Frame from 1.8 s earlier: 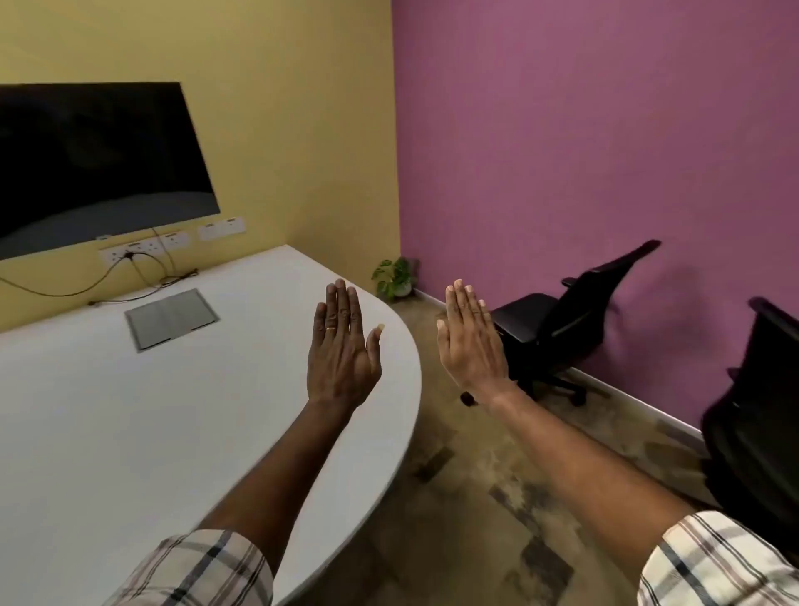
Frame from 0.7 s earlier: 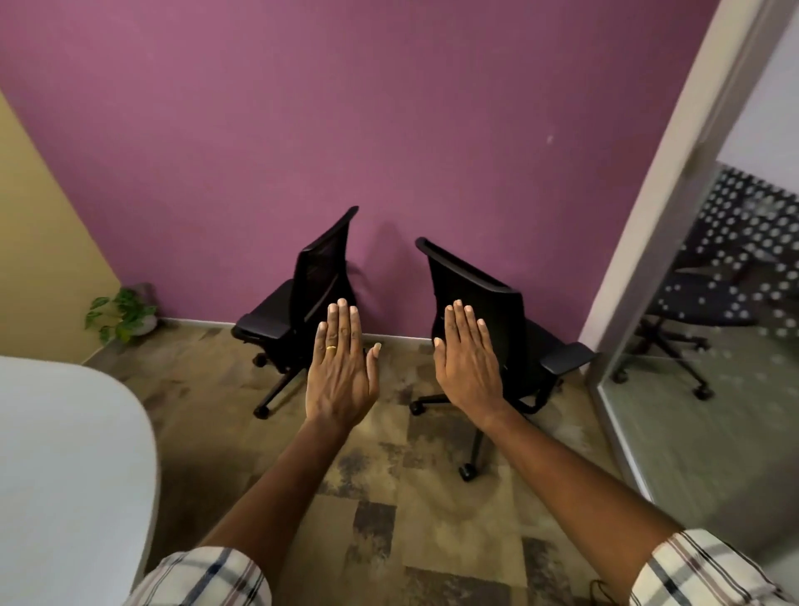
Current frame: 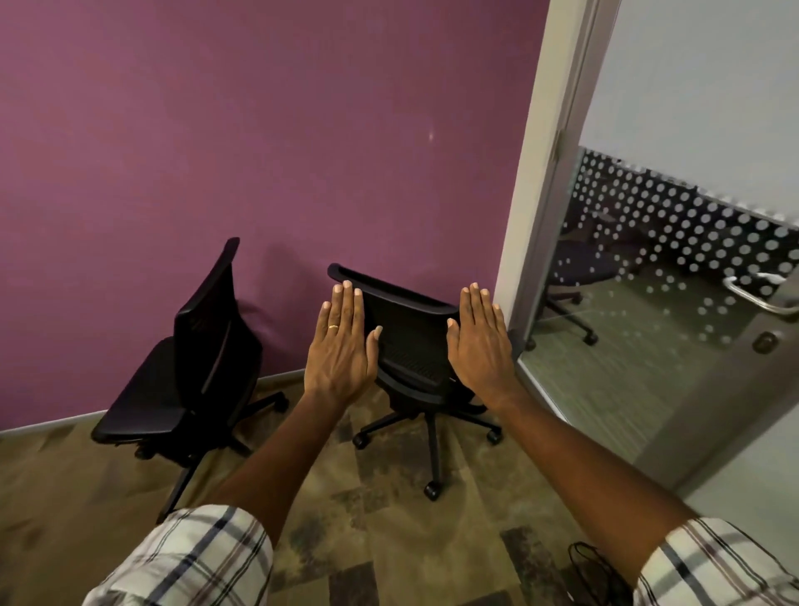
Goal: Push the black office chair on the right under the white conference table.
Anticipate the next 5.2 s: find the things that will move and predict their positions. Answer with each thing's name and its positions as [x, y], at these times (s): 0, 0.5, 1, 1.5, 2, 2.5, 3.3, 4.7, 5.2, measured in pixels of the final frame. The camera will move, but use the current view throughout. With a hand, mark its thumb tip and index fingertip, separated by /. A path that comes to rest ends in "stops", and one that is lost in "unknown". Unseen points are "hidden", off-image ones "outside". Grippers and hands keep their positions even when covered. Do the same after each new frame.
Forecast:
black office chair with open-top backrest: [415, 356] [415, 356] [415, 356] [418, 342] [411, 350] [417, 347] [421, 372] [410, 449] [392, 482]
left hand: [373, 327]/[351, 291] [373, 280]/[359, 254] [379, 276]/[363, 254] [371, 276]/[370, 277] [363, 276]/[367, 278] [373, 280]/[373, 273] [390, 315]/[381, 324] [417, 422]/[398, 430] [441, 457]/[392, 463]
right hand: [454, 323]/[471, 293] [438, 293]/[454, 272] [409, 290]/[424, 278] [418, 289]/[428, 305] [425, 293]/[430, 314] [439, 295]/[442, 308] [457, 319]/[456, 323] [478, 378]/[472, 385] [466, 386]/[454, 393]

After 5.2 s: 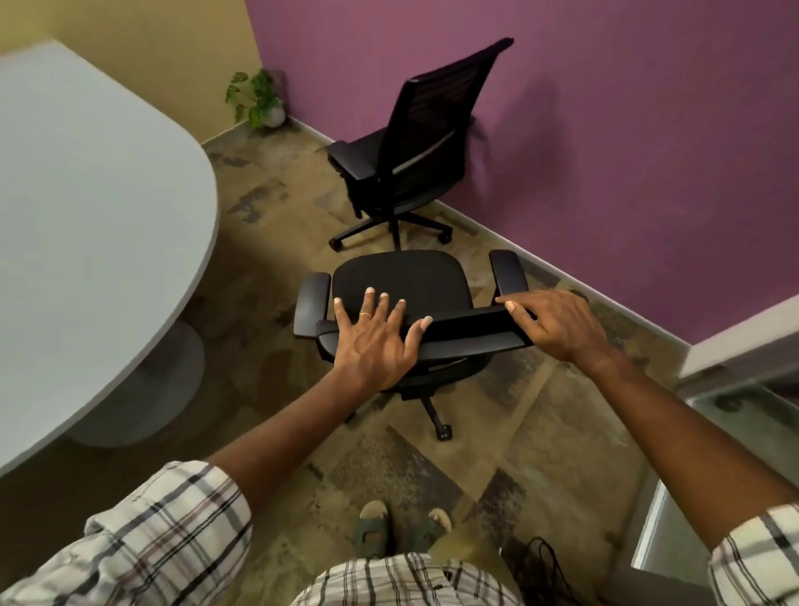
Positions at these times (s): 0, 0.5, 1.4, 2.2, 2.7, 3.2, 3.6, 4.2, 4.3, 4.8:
black office chair with open-top backrest: [422, 335] [360, 345] [305, 304] [249, 257] [231, 235] [207, 200] [195, 192] [203, 197] [205, 203] [204, 194]
left hand: [425, 319]/[400, 297] [360, 335]/[327, 316] [297, 262]/[263, 272] [211, 187]/[188, 210] [201, 135]/[177, 167] [203, 87]/[166, 128] [193, 77]/[155, 116] [198, 68]/[164, 106] [199, 71]/[167, 109] [203, 61]/[161, 85]
right hand: [515, 298]/[505, 300] [432, 294]/[423, 297] [355, 215]/[342, 224] [257, 146]/[250, 160] [217, 98]/[211, 116] [182, 68]/[177, 87] [168, 58]/[164, 79] [163, 43]/[163, 70] [165, 43]/[164, 71] [199, 38]/[176, 40]

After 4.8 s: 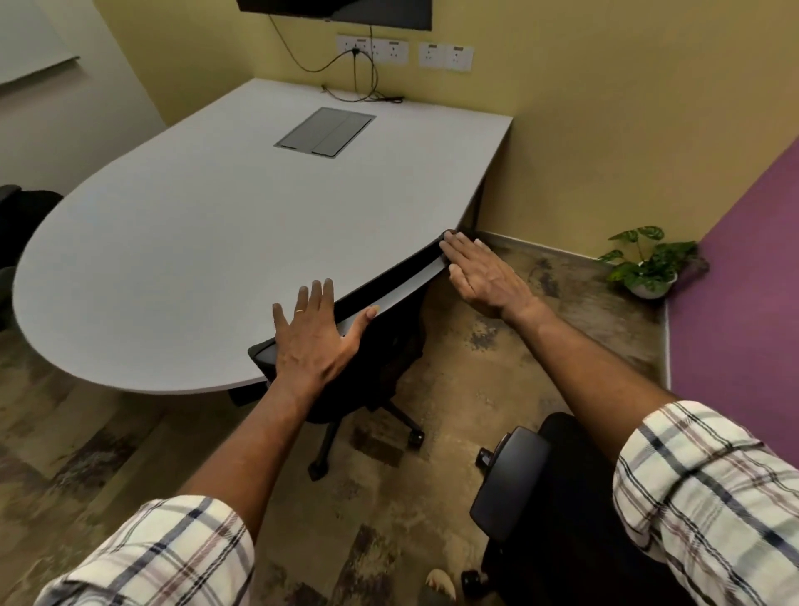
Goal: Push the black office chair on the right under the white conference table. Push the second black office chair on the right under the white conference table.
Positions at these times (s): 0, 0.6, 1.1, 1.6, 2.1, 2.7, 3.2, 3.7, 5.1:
black office chair with open-top backrest: [372, 344] [338, 334] stops
black office chair with mesh backrest: [574, 519] [574, 519] [574, 519] [574, 519] [574, 519] [574, 519] outside outside [735, 328]
left hand: [369, 306]/[325, 280] [381, 369]/[359, 316] [368, 513]/[348, 421] outside unknown
right hand: [450, 266]/[446, 241] [499, 357]/[504, 313] [538, 532]/[561, 461] outside unknown

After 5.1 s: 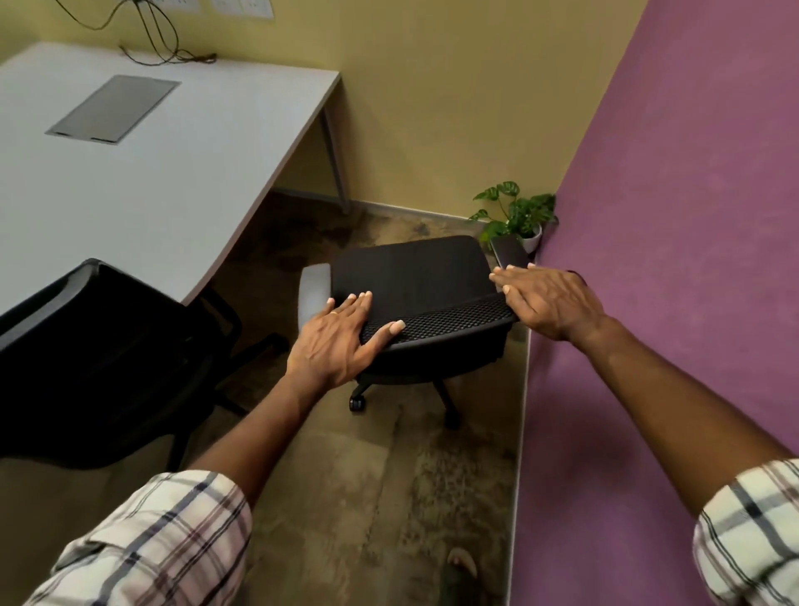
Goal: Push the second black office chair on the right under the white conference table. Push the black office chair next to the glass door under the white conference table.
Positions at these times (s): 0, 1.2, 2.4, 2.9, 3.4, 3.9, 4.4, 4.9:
black office chair with mesh backrest: [422, 319] [361, 200] [311, 144] [310, 129] [310, 120] [314, 118] [314, 118] hidden
left hand: [393, 328]/[365, 295] [384, 137]/[349, 145] [296, 86]/[258, 83] [295, 77]/[257, 83] [288, 72]/[254, 80] [306, 93]/[270, 107] [331, 160]/[293, 195] [283, 293]/[245, 363]
right hand: [507, 292]/[496, 277] [422, 97]/[410, 106] [318, 51]/[306, 59] [314, 47]/[301, 56] [311, 46]/[300, 59] [311, 63]/[291, 56] [305, 115]/[272, 111] [223, 262]/[169, 279]

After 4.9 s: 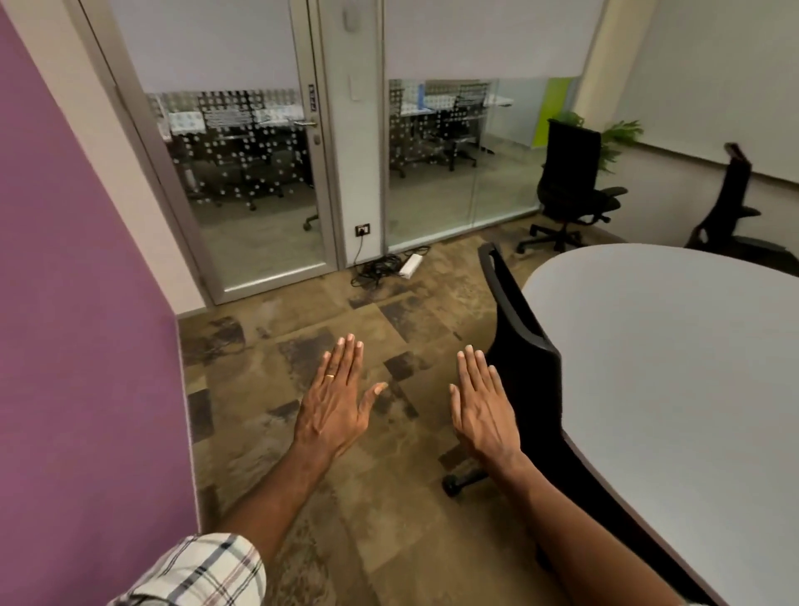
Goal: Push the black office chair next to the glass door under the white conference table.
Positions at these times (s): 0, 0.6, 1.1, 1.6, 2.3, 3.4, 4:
left hand: [378, 382]/[354, 341] [356, 264]/[338, 241] [358, 202]/[353, 190] [389, 179]/[384, 170] [426, 148]/[423, 140] [479, 111]/[479, 104] [507, 105]/[510, 103]
right hand: [455, 383]/[464, 353] [404, 275]/[411, 255] [398, 215]/[410, 203] [424, 189]/[435, 180] [452, 157]/[464, 151] [502, 119]/[513, 113] [528, 115]/[539, 111]

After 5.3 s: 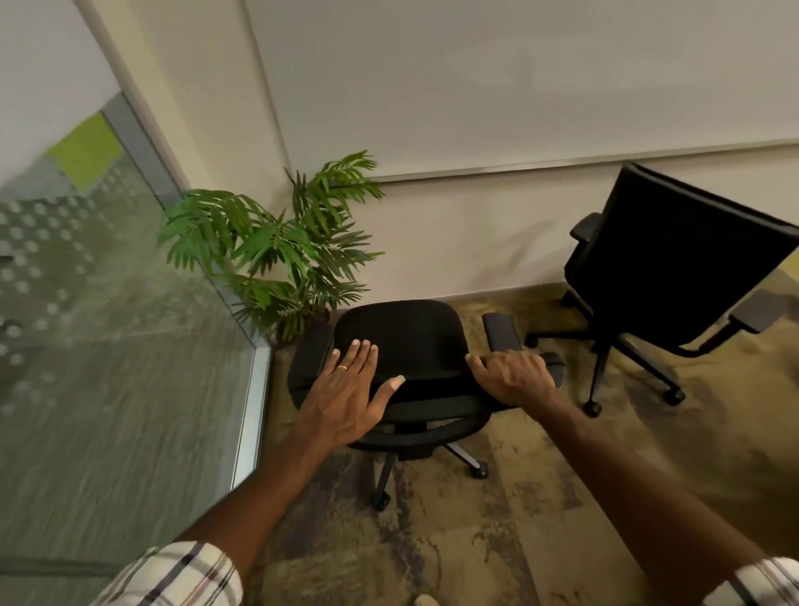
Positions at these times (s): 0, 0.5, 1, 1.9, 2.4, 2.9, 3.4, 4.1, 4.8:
black office chair with open-top backrest: [418, 381] [423, 402] [422, 464] [501, 582] [596, 588] [696, 584] [768, 571] outside outside
left hand: [396, 378]/[371, 344] [391, 413]/[378, 386] [343, 504]/[349, 447] [435, 577]/[467, 532] [578, 555]/[594, 508] [713, 533]/[707, 497] outside outside outside
right hand: [469, 351]/[493, 381] [487, 401]/[495, 415] [461, 541]/[465, 568] outside outside outside outside outside outside

